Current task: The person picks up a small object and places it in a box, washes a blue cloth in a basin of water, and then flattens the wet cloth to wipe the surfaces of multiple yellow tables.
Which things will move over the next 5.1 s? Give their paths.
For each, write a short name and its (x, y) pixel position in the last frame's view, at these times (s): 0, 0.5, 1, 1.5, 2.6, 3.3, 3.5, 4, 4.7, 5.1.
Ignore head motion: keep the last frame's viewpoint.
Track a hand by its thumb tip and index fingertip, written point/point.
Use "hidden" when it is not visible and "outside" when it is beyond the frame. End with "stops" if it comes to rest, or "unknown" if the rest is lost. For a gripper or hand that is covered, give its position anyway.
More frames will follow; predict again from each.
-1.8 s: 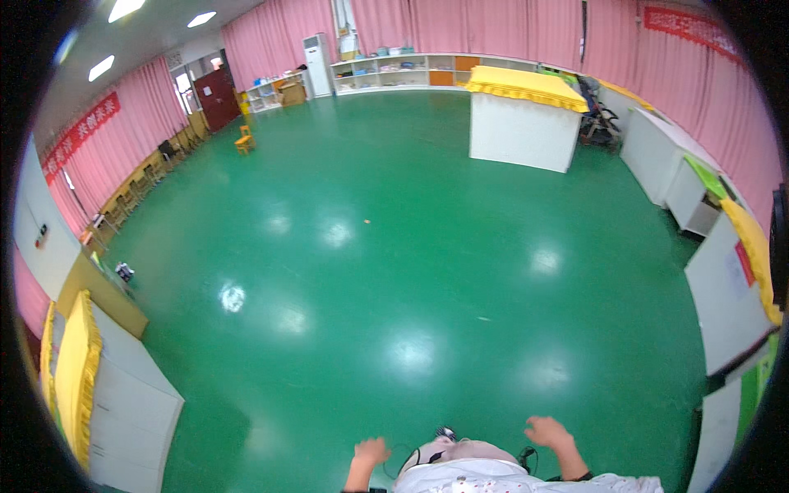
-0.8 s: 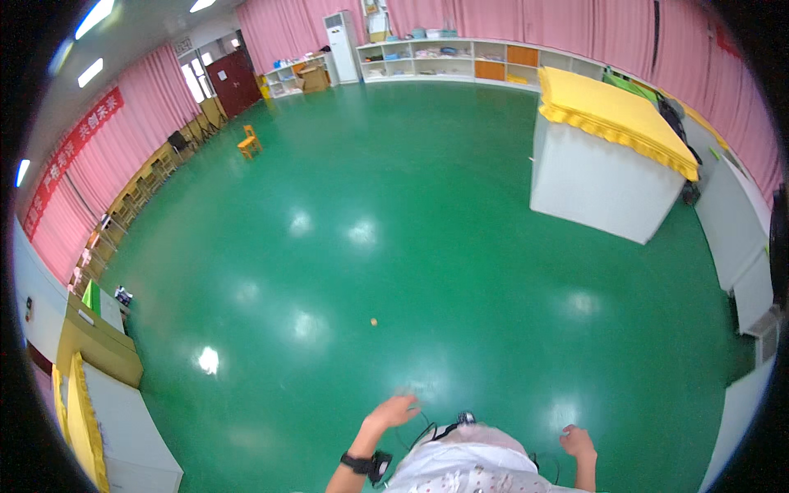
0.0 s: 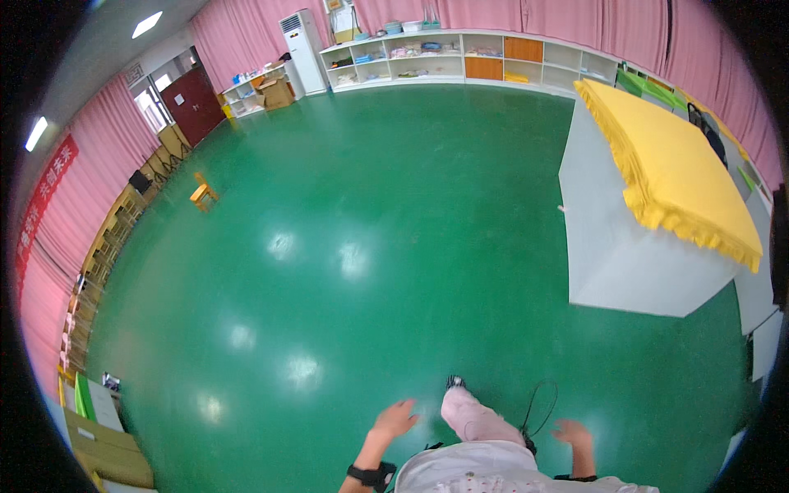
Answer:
left hand: (419, 430)/(414, 415) (341, 290)/(335, 290) (361, 151)/(360, 152) (338, 138)/(335, 142) (328, 87)/(325, 88) (339, 69)/(338, 71) (333, 75)/(331, 77) (345, 53)/(344, 54) (350, 36)/(352, 33) (355, 38)/(356, 36)
right hand: (549, 443)/(554, 432) (415, 188)/(416, 185) (427, 151)/(432, 153) (374, 98)/(376, 99) (367, 71)/(368, 72) (372, 61)/(373, 62) (367, 60)/(369, 61) (368, 50)/(369, 51) (377, 41)/(378, 40) (372, 28)/(372, 27)

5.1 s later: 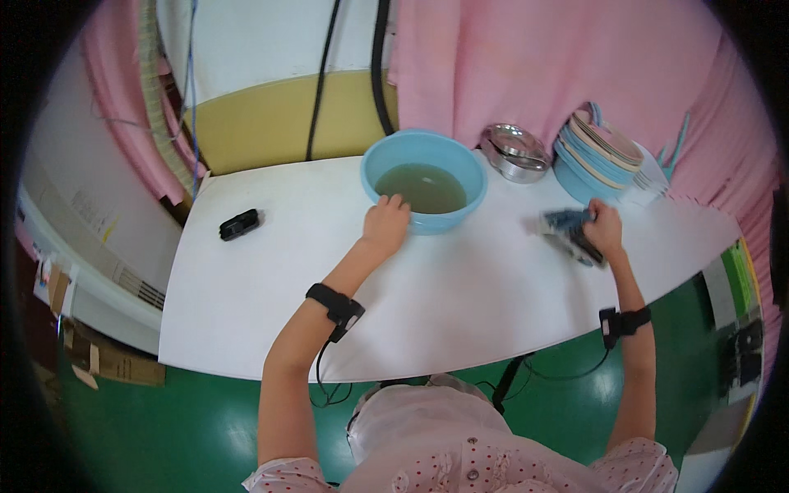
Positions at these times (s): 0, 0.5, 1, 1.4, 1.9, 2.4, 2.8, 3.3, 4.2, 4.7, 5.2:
blue bear-print cloth: (571, 232) (502, 137) (409, 216) (407, 226) (397, 210) (395, 237) (397, 221) (406, 237) (406, 210) (402, 214) (403, 218)
light blue plastic water basin: (423, 181) (410, 204) (408, 220) stops
left hand: (394, 227)/(400, 207) (380, 253)/(380, 246) (379, 244)/(383, 230) (386, 258)/(382, 221) (385, 238)/(381, 222) (391, 252)/(378, 232) (383, 241)/(374, 205) (391, 259)/(381, 215) (391, 223)/(392, 204) stops
right hand: (588, 210)/(590, 201) (548, 92)/(547, 69) (434, 244)/(419, 210) (424, 264)/(409, 230) (412, 226)/(409, 207) (413, 252)/(396, 224) (411, 220)/(402, 209) (419, 251)/(407, 215) (400, 232)/(400, 192) (402, 221)/(404, 198) (396, 228)/(398, 204)

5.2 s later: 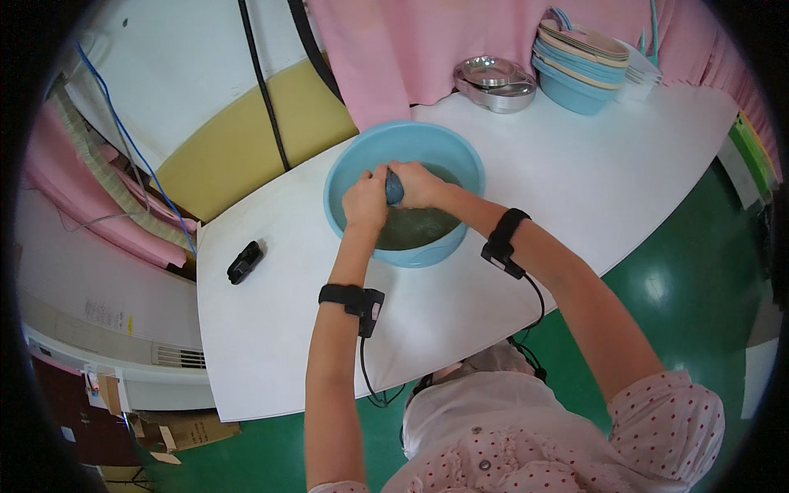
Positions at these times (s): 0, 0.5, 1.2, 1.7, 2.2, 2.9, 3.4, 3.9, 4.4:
blue bear-print cloth: (393, 186) (395, 193) (390, 197) (386, 180) (405, 191) (520, 220) (566, 211) (597, 190) (622, 216)
light blue plastic water basin: (404, 194) (404, 194) (404, 194) (404, 194) (404, 194) (404, 194) (404, 194) (397, 192) (387, 163)
left hand: (382, 200)/(382, 170) (394, 206)/(382, 177) (395, 209)/(383, 197) (388, 201)/(371, 170) (379, 179)/(385, 166) (469, 229)/(458, 207) (428, 256)/(418, 240) (410, 263)/(415, 258) (412, 213)/(411, 208)
right hand: (392, 198)/(385, 173) (398, 194)/(393, 176) (399, 204)/(391, 191) (401, 189)/(386, 166) (431, 196)/(414, 172) (554, 165)/(544, 137) (592, 151)/(593, 142) (644, 101)/(640, 101) (664, 119)/(660, 119)

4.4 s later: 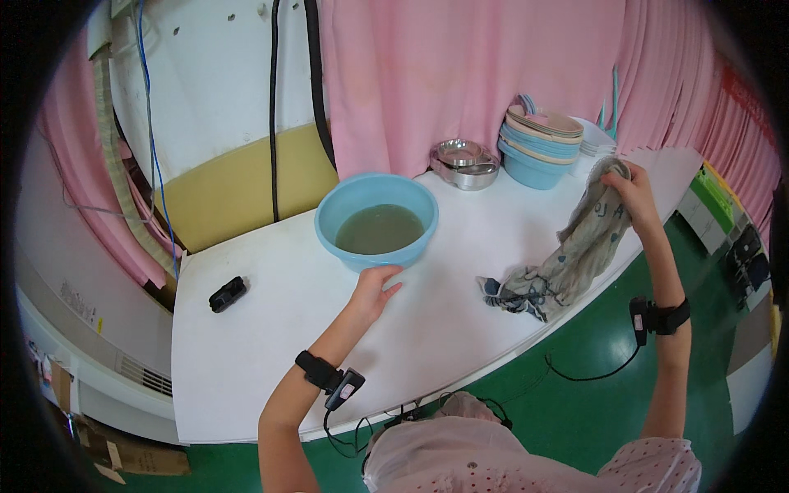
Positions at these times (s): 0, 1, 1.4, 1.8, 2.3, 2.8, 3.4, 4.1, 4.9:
blue bear-print cloth: (573, 256) (426, 318) (424, 321) (433, 317) (410, 326) (378, 316) (398, 338) (402, 335) (387, 302)
left hand: (395, 266)/(394, 262) (328, 295)/(333, 292) (370, 347)/(373, 320) (379, 326)/(383, 315) (326, 320)/(322, 316) (256, 350)/(270, 349) (292, 343)/(294, 317) (323, 408)/(323, 400) (356, 325)/(348, 298)
right hand: (606, 175)/(604, 176) (448, 276)/(440, 259) (478, 300)/(475, 278) (487, 291)/(487, 275) (490, 275)/(495, 266) (504, 270)/(518, 256) (474, 300)/(460, 273) (486, 274)/(486, 265) (411, 297)/(402, 276)

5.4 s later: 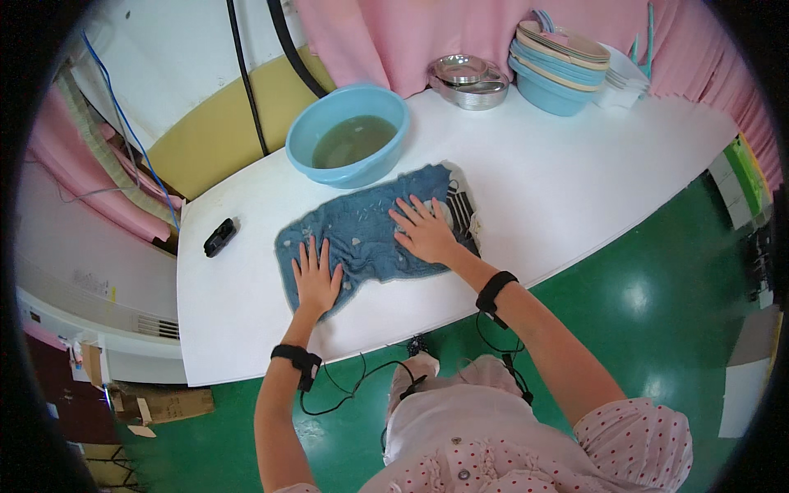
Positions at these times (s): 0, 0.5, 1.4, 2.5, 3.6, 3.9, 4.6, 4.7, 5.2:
blue bear-print cloth: (372, 238) (411, 273) (474, 185) (542, 211) (570, 199) (600, 194) (581, 146) (578, 147) (620, 168)
left hand: (338, 271)/(323, 247) (388, 306)/(364, 283) (448, 200)/(427, 182) (512, 230)/(497, 212) (535, 219)/(524, 200) (571, 224)/(555, 205) (555, 153)/(540, 142) (552, 155)/(539, 144) (610, 192)/(598, 179)
right hand: (395, 239)/(390, 216) (446, 280)/(439, 255) (500, 173)/(492, 155) (569, 204)/(560, 187) (605, 206)/(599, 188) (631, 195)/(625, 180) (605, 142)/(597, 128) (603, 143)/(594, 130) (640, 171)/(634, 157)

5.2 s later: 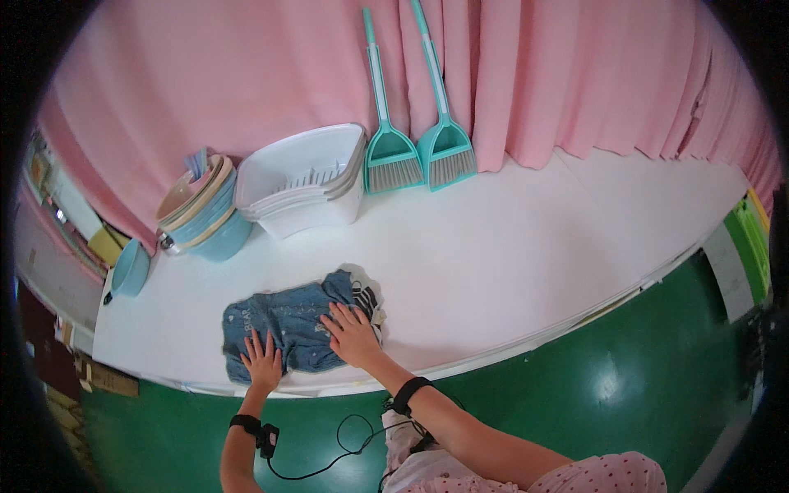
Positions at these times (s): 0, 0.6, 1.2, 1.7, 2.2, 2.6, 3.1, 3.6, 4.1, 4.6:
blue bear-print cloth: (300, 328) (368, 338) (349, 264) (365, 256) (425, 293) (480, 296) (483, 223) (473, 200) (515, 223) (604, 251)
left hand: (278, 353)/(268, 334) (369, 357)/(356, 332) (356, 273)/(347, 251) (354, 279)/(347, 260) unknown
right hand: (332, 337)/(323, 316) (409, 329)/(397, 307) (375, 245)/(371, 226) (391, 263)/(384, 244) (464, 297)/(454, 277) (529, 282)/(518, 261) (510, 202)/(504, 184) (490, 179)/(482, 168) (542, 227)/(534, 212) (624, 236)/(616, 222)

